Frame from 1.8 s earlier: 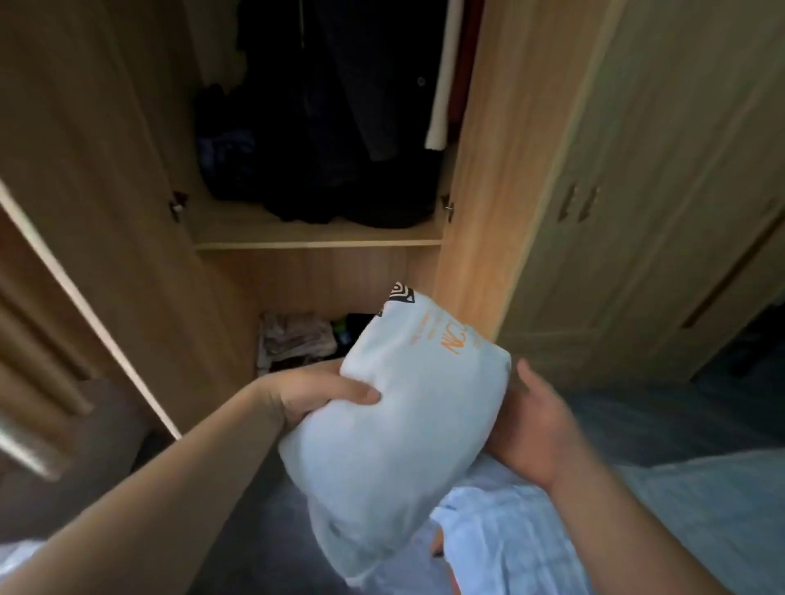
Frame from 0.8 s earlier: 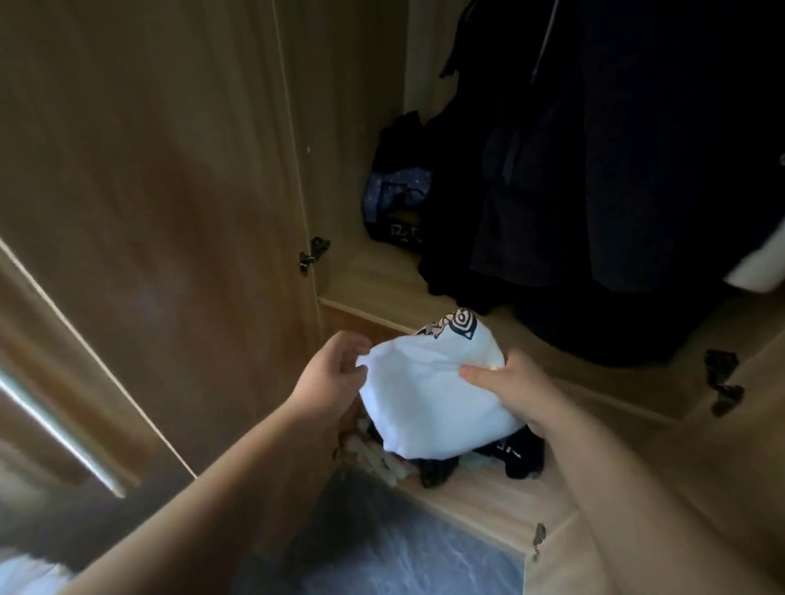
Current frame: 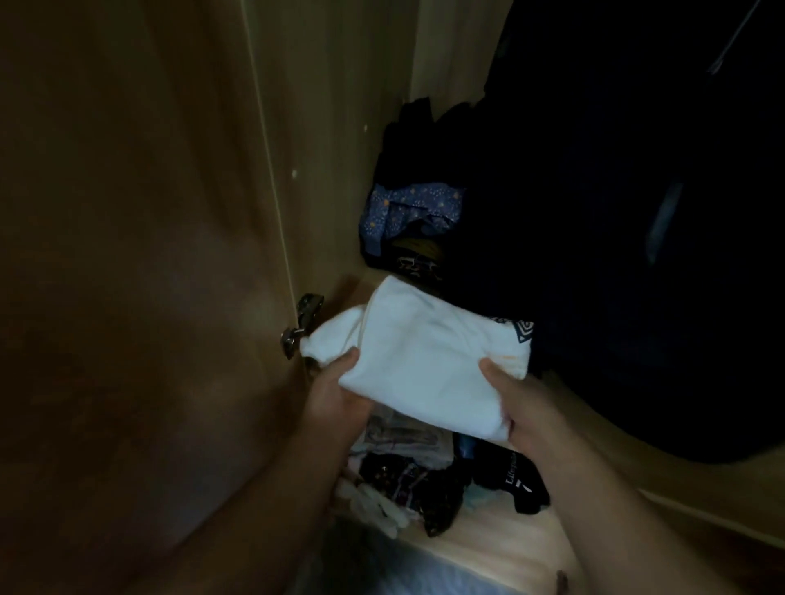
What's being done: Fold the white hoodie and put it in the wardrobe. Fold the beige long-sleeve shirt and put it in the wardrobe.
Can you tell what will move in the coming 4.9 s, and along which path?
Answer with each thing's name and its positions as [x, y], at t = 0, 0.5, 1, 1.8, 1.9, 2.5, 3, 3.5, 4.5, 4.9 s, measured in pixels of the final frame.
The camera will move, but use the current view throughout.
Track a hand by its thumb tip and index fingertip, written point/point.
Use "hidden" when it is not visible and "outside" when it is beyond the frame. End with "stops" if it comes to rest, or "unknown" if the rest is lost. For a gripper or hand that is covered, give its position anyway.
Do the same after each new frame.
white hoodie: [429, 358] [429, 349] [424, 347] [406, 334] [407, 336] [421, 373] hidden hidden hidden hidden
right hand: [476, 355]/[477, 363] [478, 363]/[480, 375] [451, 371]/[462, 339] [431, 356]/[442, 327] [431, 354]/[443, 324] outside/[642, 545] unknown

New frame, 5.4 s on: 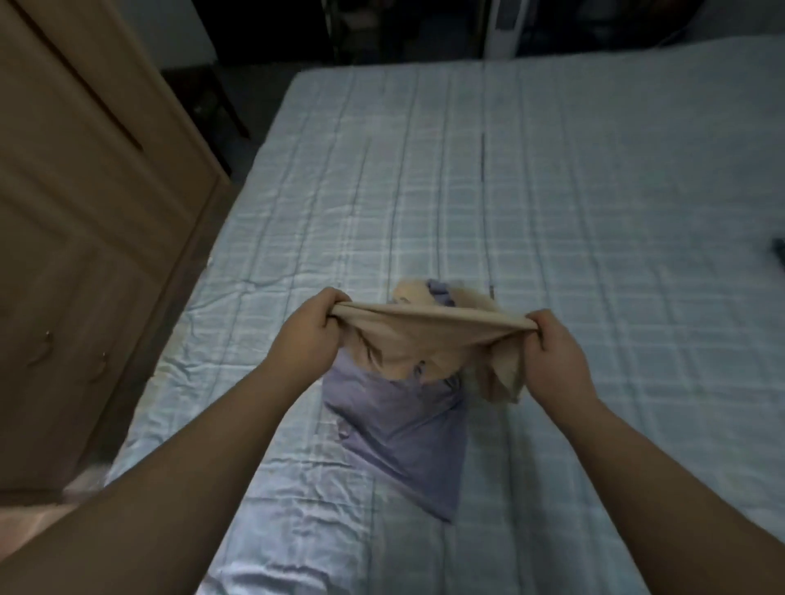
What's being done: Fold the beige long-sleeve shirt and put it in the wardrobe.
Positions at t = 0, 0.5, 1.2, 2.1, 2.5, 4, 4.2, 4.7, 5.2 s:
beige long-sleeve shirt: [432, 337] [464, 506] [248, 567] [429, 584] outside [709, 405] [628, 358] [592, 335] [605, 362]
left hand: [328, 323]/[353, 315] [123, 410]/[169, 422] outside/[29, 435] [48, 481]/[19, 459] [45, 350]/[104, 377] [600, 216]/[560, 260] [549, 235]/[521, 261] [520, 244]/[502, 252] [529, 248]/[507, 243]
right hand: [530, 333]/[521, 333] [640, 404]/[611, 386] outside unknown

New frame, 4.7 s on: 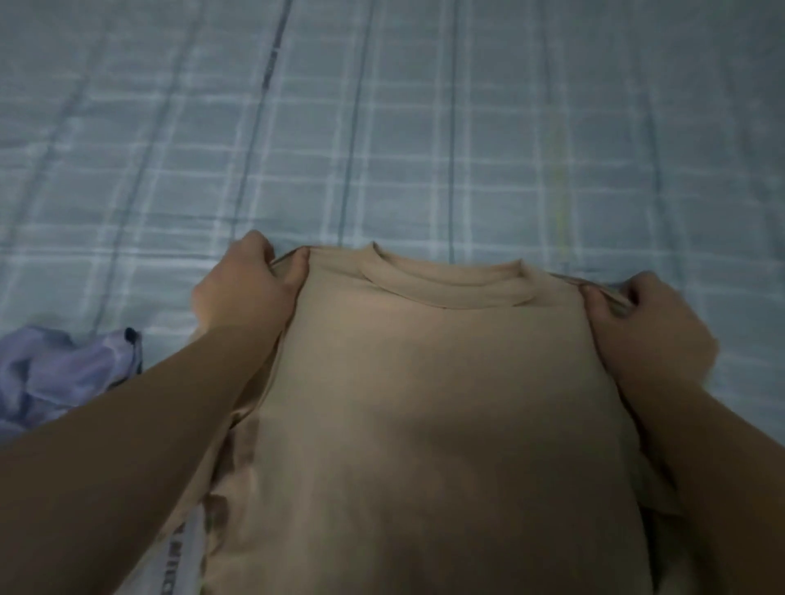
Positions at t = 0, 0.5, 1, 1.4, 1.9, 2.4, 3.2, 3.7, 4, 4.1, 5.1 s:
beige long-sleeve shirt: [435, 466] [442, 555] outside outside outside outside outside outside outside outside outside
left hand: [303, 247]/[269, 262] [292, 272]/[248, 253] outside outside outside outside outside outside outside outside outside
right hand: [594, 284]/[629, 308] [608, 324]/[646, 307] outside outside outside outside outside outside outside outside outside

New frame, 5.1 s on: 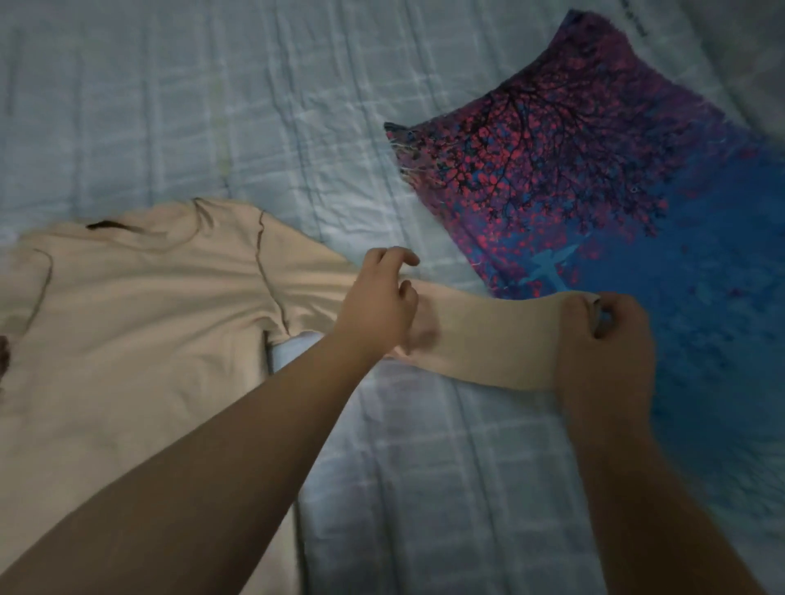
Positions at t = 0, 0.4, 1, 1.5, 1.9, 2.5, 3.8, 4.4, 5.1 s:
beige long-sleeve shirt: [153, 399] outside [3, 397] [3, 444] outside outside outside [13, 377] [3, 380]
left hand: [403, 286]/[412, 262] [56, 300]/[66, 268] outside outside outside outside outside outside [38, 232]/[40, 210]
right hand: [579, 297]/[580, 306] [183, 175]/[197, 204] outside outside outside outside outside outside [118, 336]/[133, 277]

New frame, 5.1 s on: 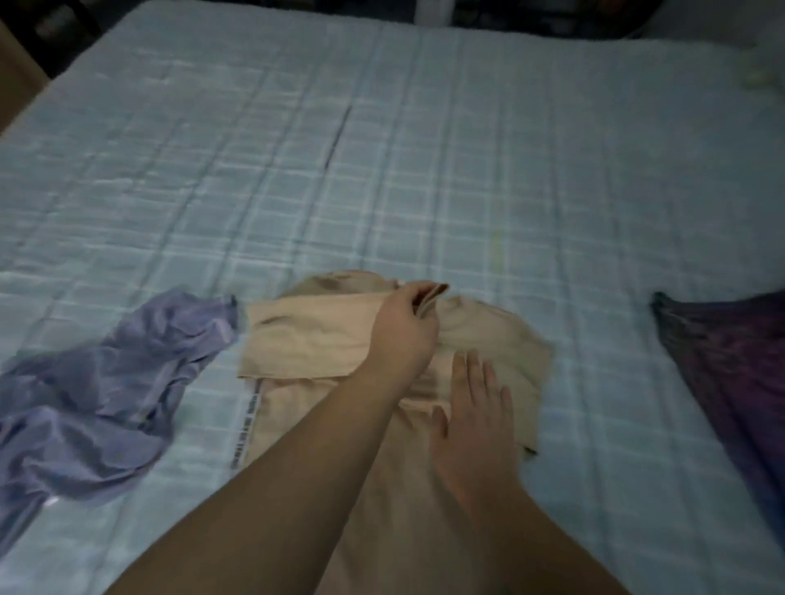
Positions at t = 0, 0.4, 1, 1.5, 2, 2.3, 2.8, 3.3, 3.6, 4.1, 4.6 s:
beige long-sleeve shirt: [392, 436] [410, 469] [388, 510] outside outside outside [383, 553] [390, 527] [390, 521] stops
left hand: [434, 309]/[438, 291] [503, 409]/[500, 382] outside outside outside outside [229, 407]/[240, 412] [292, 453]/[310, 409] [325, 411]/[323, 375] [275, 563]/[286, 510] [274, 564]/[288, 509]
right hand: [440, 413]/[462, 362] [515, 493]/[532, 432] outside outside outside outside [578, 487]/[568, 477] [494, 487]/[502, 448] [492, 464]/[511, 433] outside/[498, 568] outside/[520, 593]

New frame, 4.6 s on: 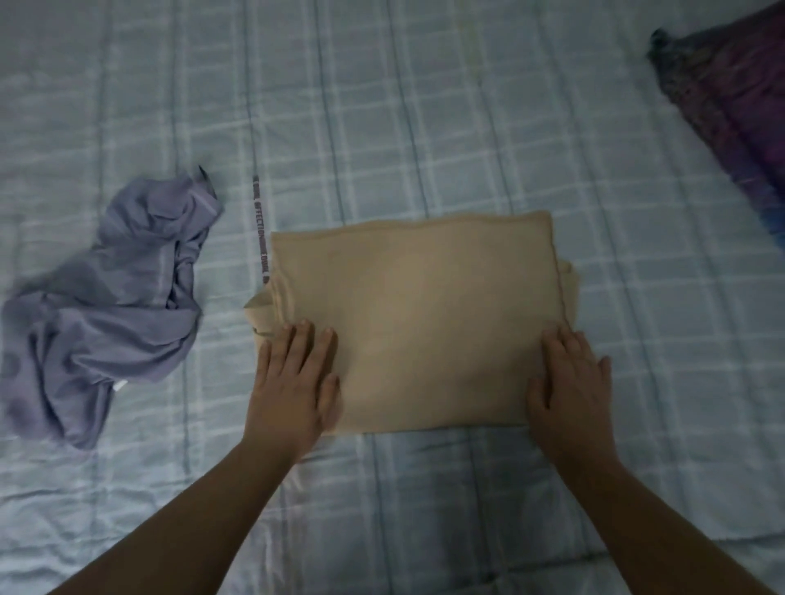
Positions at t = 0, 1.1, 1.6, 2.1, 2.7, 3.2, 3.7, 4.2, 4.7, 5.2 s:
beige long-sleeve shirt: [420, 325] [425, 324] [392, 311] [331, 434] [376, 293] [372, 295] [374, 296] [370, 299] [375, 298] [348, 295]
left hand: [329, 373]/[326, 334] [410, 236]/[400, 226] [285, 227]/[294, 233] [121, 336]/[125, 324] [293, 234]/[274, 242] [318, 304]/[310, 272] [306, 307]/[281, 319] [272, 314]/[249, 315] [363, 328]/[364, 285] [350, 318]/[348, 275]
right hand: [538, 380]/[547, 338] [405, 415]/[409, 407] [526, 375]/[507, 376] [575, 340]/[575, 325] [470, 221]/[471, 211] [401, 304]/[404, 264] [457, 301]/[468, 305] [460, 323]/[467, 336] [441, 332]/[445, 329] [391, 327]/[392, 291]

